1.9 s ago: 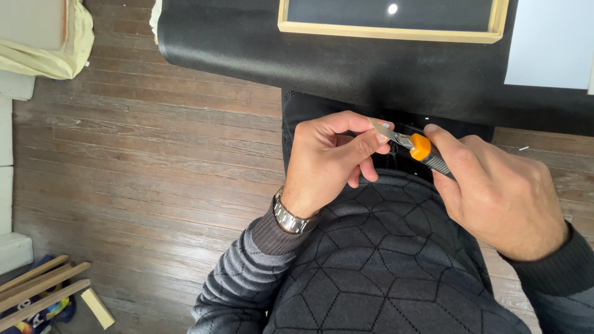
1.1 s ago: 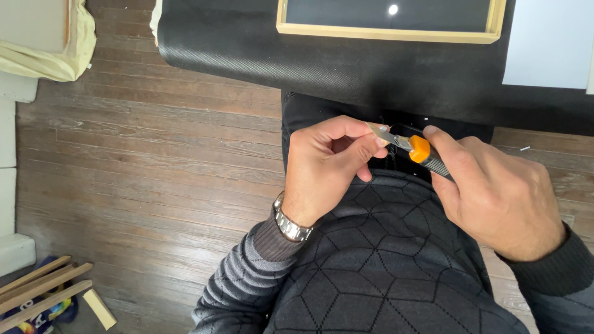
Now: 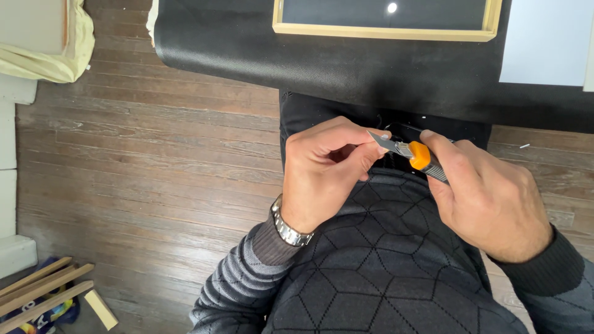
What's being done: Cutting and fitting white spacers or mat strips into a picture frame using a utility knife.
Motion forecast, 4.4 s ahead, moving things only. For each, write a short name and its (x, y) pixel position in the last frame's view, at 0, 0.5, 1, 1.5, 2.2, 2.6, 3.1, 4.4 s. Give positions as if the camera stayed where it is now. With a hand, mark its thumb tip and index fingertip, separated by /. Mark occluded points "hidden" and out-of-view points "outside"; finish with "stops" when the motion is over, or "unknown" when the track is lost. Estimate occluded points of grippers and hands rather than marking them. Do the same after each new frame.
orange and black utility knife: (425, 159) (428, 156) (427, 157) (431, 160) (441, 164) (439, 170) stops
white spacer strip: (329, 165) (279, 193) hidden hidden (347, 162) stops
left hand: (378, 144)/(384, 138) (380, 142)/(386, 131) (377, 145)/(383, 137) (381, 149)/(386, 138) (387, 150)/(390, 138) (393, 147)/(394, 136) (393, 146)/(394, 136) (394, 154)/(393, 146)
right hand: (431, 178)/(427, 134) (434, 167)/(434, 126) (435, 169)/(430, 128) (436, 170)/(433, 128) (438, 172)/(445, 137) (429, 168)/(440, 146) stops

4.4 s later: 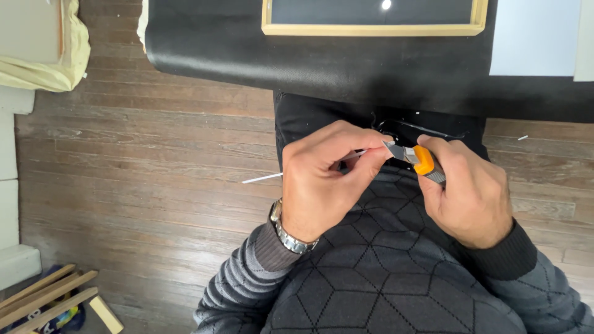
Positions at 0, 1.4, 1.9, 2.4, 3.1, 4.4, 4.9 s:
orange and black utility knife: (428, 163) (497, 120) (501, 118) (486, 131) hidden hidden hidden
white spacer strip: (342, 160) (325, 123) (331, 125) (287, 167) (285, 145) (297, 139) (298, 140)
left hand: (384, 150)/(382, 142) (208, 109)/(195, 100) (212, 118)/(187, 104) (379, 160)/(390, 138) (385, 167)/(394, 153) (390, 172)/(398, 161) (392, 174)/(399, 161)
right hand: (420, 166)/(426, 139) (444, 130)/(458, 117) (434, 134)/(450, 126) (412, 157)/(425, 138) (418, 158)/(423, 149) (399, 166)/(414, 156) (399, 168)/(415, 160)

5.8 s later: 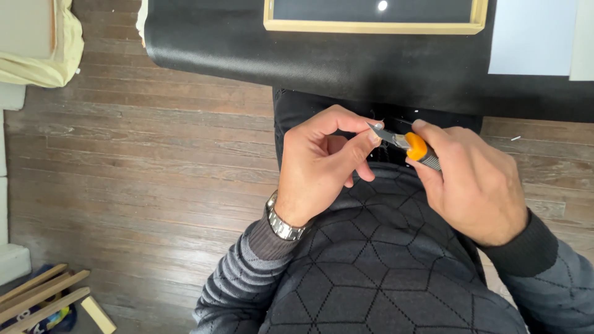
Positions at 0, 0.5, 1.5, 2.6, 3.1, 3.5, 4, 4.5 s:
orange and black utility knife: (420, 150) (417, 145) (417, 150) (576, 54) (552, 51) stops
white spacer strip: (379, 125) (375, 121) (376, 127) (319, 161) (334, 73) (363, 15) outside outside
left hand: (373, 137)/(375, 130) (369, 129)/(373, 127) (369, 137)/(373, 132) (342, 121)/(340, 105) outside outside outside outside
right hand: (411, 163)/(421, 123) (411, 157)/(421, 116) (415, 162)/(419, 125) (560, 80)/(584, 56) (442, 133)/(427, 101) (458, 96)/(453, 79) outside outside

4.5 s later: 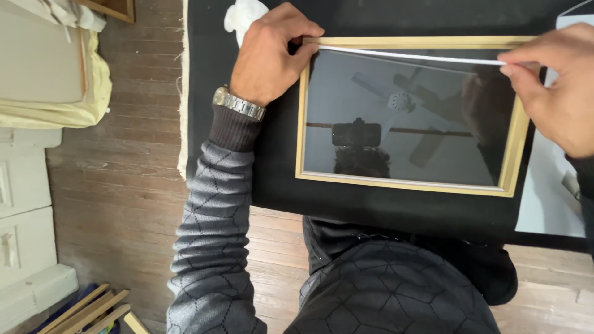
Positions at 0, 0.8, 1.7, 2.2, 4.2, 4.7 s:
white spacer strip: (413, 57) (423, 45) (415, 47) (415, 47) (330, 54) (328, 92)
wooden picture frame with glass: (414, 115) (414, 115) (414, 115) (414, 115) (396, 65) (397, 93)
left hand: (316, 42)/(318, 29) (334, 35)/(342, 20) (315, 43)/(318, 32) (316, 37)/(316, 35) (326, 88)/(318, 86) (316, 81)/(310, 75)
right hand: (517, 70)/(515, 66) (502, 148)/(508, 135) (511, 58)/(517, 42) (511, 53)/(519, 45) unknown

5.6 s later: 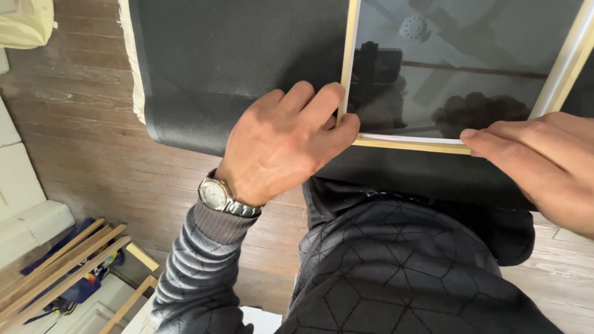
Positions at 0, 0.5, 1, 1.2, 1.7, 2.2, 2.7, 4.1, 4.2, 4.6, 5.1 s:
orange and black utility knife: hidden hidden hidden hidden hidden hidden hidden hidden (561, 287) (480, 223) (478, 220)
long white spacer strip: (450, 142) (450, 131) (450, 166) (444, 195) (482, 170) (466, 125) (494, 165) (519, 175) (517, 175) (506, 175) (503, 174)
left hand: (329, 121)/(342, 117) (331, 124)/(351, 112) (380, 173)/(399, 151) (416, 200)/(435, 171) (334, 185)/(336, 177) (308, 149)/(312, 132) (412, 201)/(424, 180) (488, 178)/(505, 167) (490, 180)/(505, 166) (494, 185)/(503, 166) (490, 183)/(501, 169)
right hand: (490, 154)/(468, 130) (491, 136)/(471, 122) (482, 187)/(480, 169) (442, 211)/(459, 194) (567, 160)/(559, 153) (563, 139)/(555, 138) (539, 170)/(540, 163) unknown

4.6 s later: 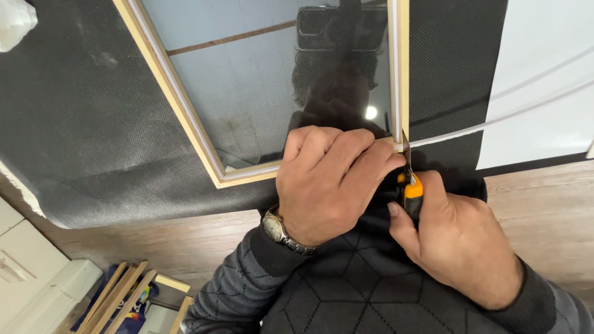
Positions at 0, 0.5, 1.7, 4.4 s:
orange and black utility knife: (411, 193) (406, 192) (406, 193) (448, 64)
long white spacer strip: (399, 147) (395, 146) (396, 146) (330, 168)
left hand: (393, 160)/(388, 140) (388, 159)/(388, 143) (392, 153)/(387, 140) (284, 179)/(267, 174)
right hand: (391, 211)/(419, 192) (386, 210)/(415, 188) (384, 209)/(414, 197) (497, 74)/(473, 60)

